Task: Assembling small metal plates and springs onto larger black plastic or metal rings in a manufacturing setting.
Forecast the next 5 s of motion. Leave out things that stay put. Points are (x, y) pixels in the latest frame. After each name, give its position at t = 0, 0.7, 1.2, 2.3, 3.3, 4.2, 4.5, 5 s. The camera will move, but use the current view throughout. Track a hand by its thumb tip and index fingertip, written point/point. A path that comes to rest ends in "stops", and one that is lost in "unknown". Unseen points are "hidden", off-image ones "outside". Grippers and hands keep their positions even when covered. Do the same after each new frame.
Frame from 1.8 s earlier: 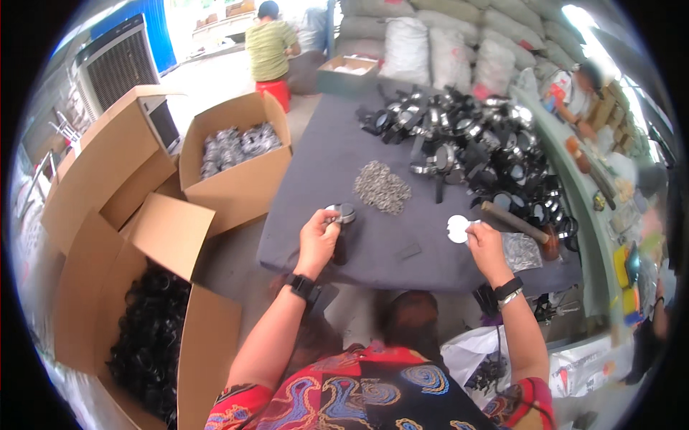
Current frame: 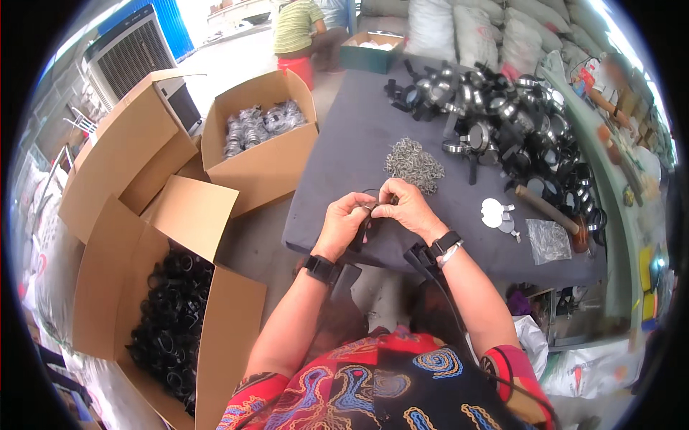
green cardboard shoebox: (371, 53) (371, 53) (371, 53) (371, 53) (371, 53) (371, 53) (371, 53) (357, 47)
left hand: (364, 204)/(370, 200) (365, 208)/(360, 204) (364, 210)/(363, 212) (365, 215)/(355, 208) (400, 152)/(394, 129) (383, 217)/(375, 189) (358, 224)/(349, 194) (333, 226)/(320, 203)
right hand: (372, 210)/(384, 203) (443, 238)/(440, 226) (381, 219)/(381, 210) (383, 204)/(389, 202) (419, 220)/(428, 206) (432, 225)/(435, 216) (444, 204)/(445, 197) (382, 61)/(381, 54)

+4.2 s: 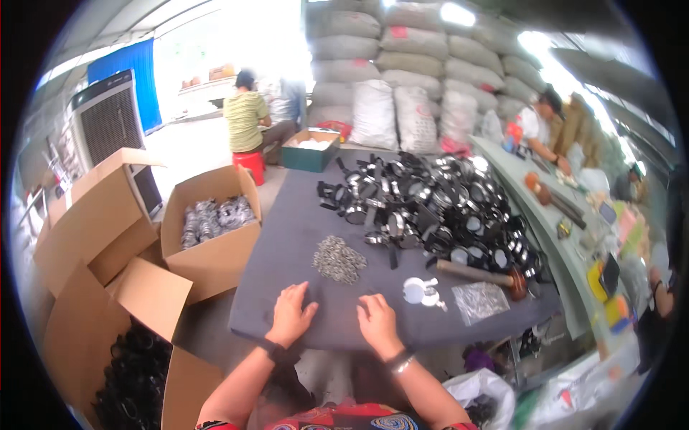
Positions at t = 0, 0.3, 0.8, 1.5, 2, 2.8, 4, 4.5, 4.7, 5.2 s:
green cardboard shoebox: (310, 149) (310, 149) (294, 150) (310, 146) (270, 155) (248, 267) stops
bunch of clear plastic bags: (312, 143) (312, 143) (312, 143) (310, 142) (271, 152) (247, 274) (255, 242) stops
left hand: (316, 306)/(306, 282) (293, 312)/(283, 287) (271, 315)/(260, 296) (271, 319)/(266, 304) (269, 314)/(264, 299) (240, 319)/(231, 308) (241, 319)/(235, 315) stops
right hand: (359, 308)/(361, 301) (366, 289)/(367, 283) (316, 162)/(316, 156) (316, 168)/(320, 159) (283, 178)/(287, 174) (280, 295)/(277, 276) (271, 234)/(266, 228) (270, 231)/(264, 216) (264, 271)/(258, 275) (242, 215)/(241, 213)

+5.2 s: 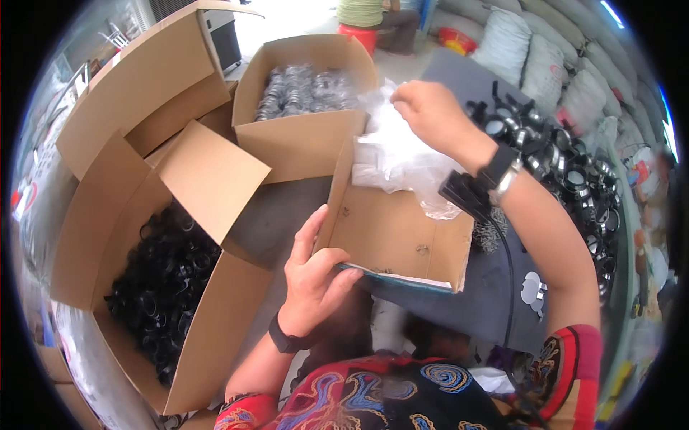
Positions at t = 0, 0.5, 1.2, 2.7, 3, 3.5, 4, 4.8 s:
bunch of clear plastic bags: (406, 153) (423, 160) stops
pile of small metal springs: (490, 231) (490, 231) (480, 213) (385, 232) stops
left hand: (360, 270)/(348, 258) (351, 262)/(342, 254) (345, 262)/(344, 255) (349, 262)/(342, 256) (350, 263)/(341, 257) (347, 262)/(344, 256) (354, 263)/(340, 256) (353, 260)/(342, 253)
right hand: (397, 106)/(393, 102) (499, 179)/(500, 149) (476, 226)/(473, 192) (470, 198)/(469, 179) (457, 214)/(452, 202) (464, 225)/(460, 215) (499, 188)/(498, 176) (491, 284)/(497, 277)

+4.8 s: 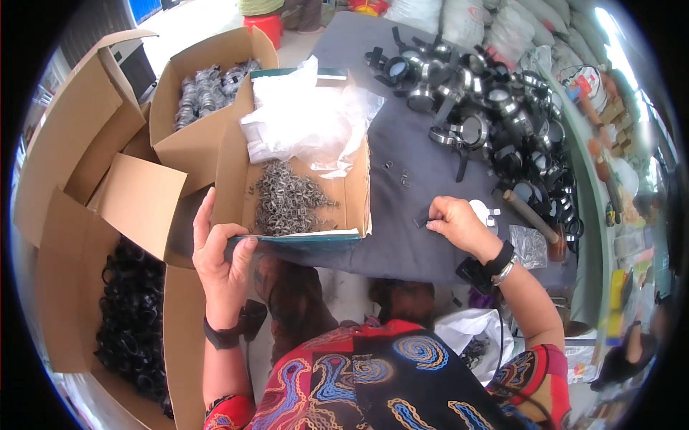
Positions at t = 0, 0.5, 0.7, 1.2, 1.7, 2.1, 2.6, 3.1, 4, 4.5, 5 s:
green cardboard shoebox: (296, 163) (296, 161) (295, 161) (289, 164) (296, 165) (304, 168) (457, 232) (521, 352) (470, 332) (466, 331) (439, 303)
bunch of clear plastic bags: (309, 118) (309, 118) (309, 118) (309, 118) (310, 124) (312, 121) (470, 168) (548, 339) (491, 318) (489, 318) (461, 291)
pile of small metal springs: (289, 199) (289, 199) (289, 199) (289, 199) (292, 201) (298, 213) (430, 271) (496, 364) (451, 333) (445, 333) (427, 292)
left hand: (254, 236)/(243, 232) (253, 237)/(243, 234) (254, 237)/(244, 234) (262, 238)/(249, 232) (235, 192)/(239, 177) (222, 208)/(238, 184) (372, 272)/(386, 237) (498, 326)/(497, 306) (286, 232)/(291, 224) (293, 242)/(299, 234) (289, 245)/(294, 236)
right hand: (428, 225)/(434, 216) (403, 182)/(405, 169) (395, 177)/(389, 160) (406, 151)/(405, 140) (349, 195)/(360, 187) (364, 221)/(349, 219) (496, 290)/(483, 272) (517, 412)/(520, 399) (479, 368)/(474, 363) (465, 367)/(462, 361) (456, 325)/(452, 322)

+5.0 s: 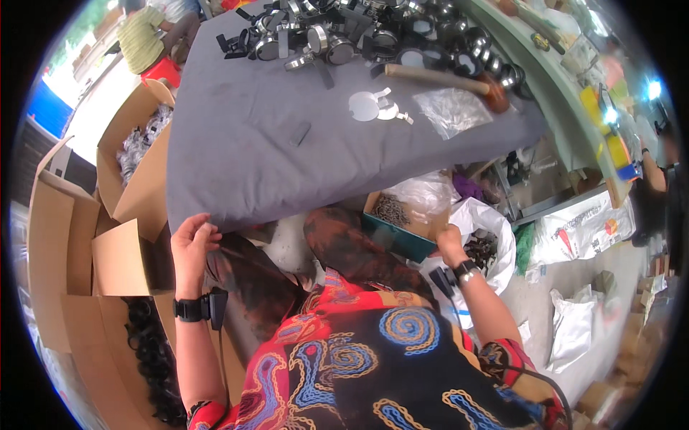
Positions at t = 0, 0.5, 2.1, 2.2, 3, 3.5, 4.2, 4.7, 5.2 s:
small flat black piece: (299, 133) (299, 133) (299, 133) (299, 133) (299, 133) (383, 162) hidden hidden hidden
green cardboard shoebox: (407, 215) (390, 200) hidden hidden hidden hidden hidden hidden hidden
cluster of white round films: (374, 106) (374, 106) (415, 119) (429, 129) hidden hidden hidden hidden hidden
white sack of scraps: (474, 253) (474, 253) (474, 253) (474, 253) (474, 253) (474, 253) (451, 259) (463, 250) hidden
left hand: (205, 224)/(210, 215) (185, 283)/(192, 282) (192, 269)/(191, 262) (189, 271)/(189, 263) (210, 283)/(192, 271) (231, 318)/(233, 313) (231, 325)/(232, 325) (224, 326)/(228, 322) (222, 364)/(227, 364)
right hand: (436, 229)/(432, 228) (407, 218)/(411, 198) (422, 133)/(418, 123) (438, 144)/(433, 134) (317, 139)/(302, 126) (386, 174)/(387, 169) (470, 202)/(471, 206) (404, 196)/(405, 195) (371, 178)/(363, 172)

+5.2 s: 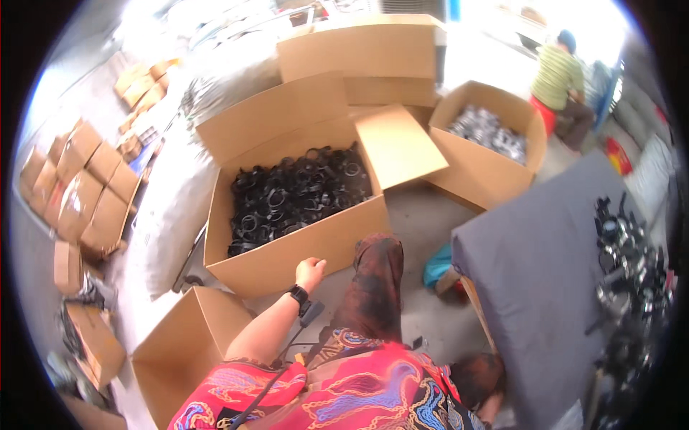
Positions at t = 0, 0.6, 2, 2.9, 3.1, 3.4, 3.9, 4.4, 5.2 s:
large cardboard box of black rings: (296, 199) (288, 200) (301, 201) (298, 196) (307, 193) (308, 192) (310, 191) (315, 184) (303, 192)
left hand: (323, 261)/(322, 264) (268, 247)/(264, 267) (257, 261)/(258, 262) (283, 254)/(277, 252) (271, 261)/(271, 265) (252, 261)/(258, 266) (314, 263)/(318, 270) (424, 210)/(431, 199) (353, 217)/(340, 192)
right hand: (502, 377)/(508, 369) (487, 270)/(487, 264) (398, 194)/(408, 202) (393, 191)/(393, 194) (384, 200)/(387, 201) (368, 210)/(376, 209) (429, 207)/(429, 206) (457, 207)/(460, 208) (460, 205)/(464, 205)

